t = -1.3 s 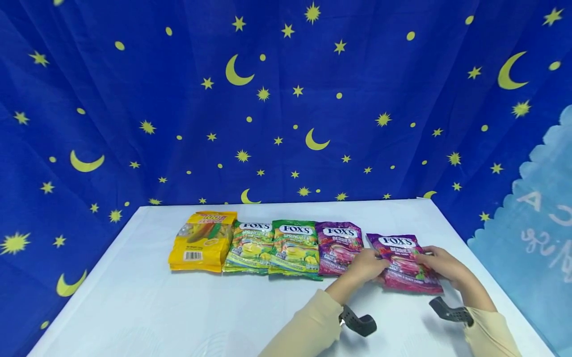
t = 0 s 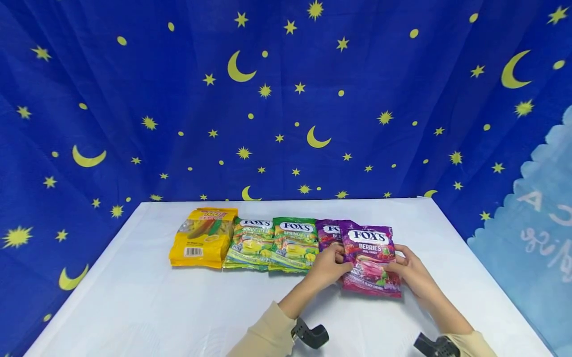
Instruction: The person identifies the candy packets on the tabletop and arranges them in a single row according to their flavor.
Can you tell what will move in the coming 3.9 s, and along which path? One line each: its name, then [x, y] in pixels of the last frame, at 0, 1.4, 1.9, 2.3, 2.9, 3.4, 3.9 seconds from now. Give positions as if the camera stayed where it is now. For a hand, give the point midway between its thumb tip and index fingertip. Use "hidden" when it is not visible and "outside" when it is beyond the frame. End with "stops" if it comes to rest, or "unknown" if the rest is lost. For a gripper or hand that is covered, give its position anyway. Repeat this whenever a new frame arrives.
purple Fox's berries candy packet: [371, 260] [332, 251] [335, 250] [339, 250] [361, 244] [380, 242] hidden
left hand: [347, 259] [314, 253] [316, 252] [319, 252] [337, 249] [355, 247] unknown
right hand: [385, 254] [348, 247] [350, 247] [353, 246] [375, 241] [394, 240] unknown

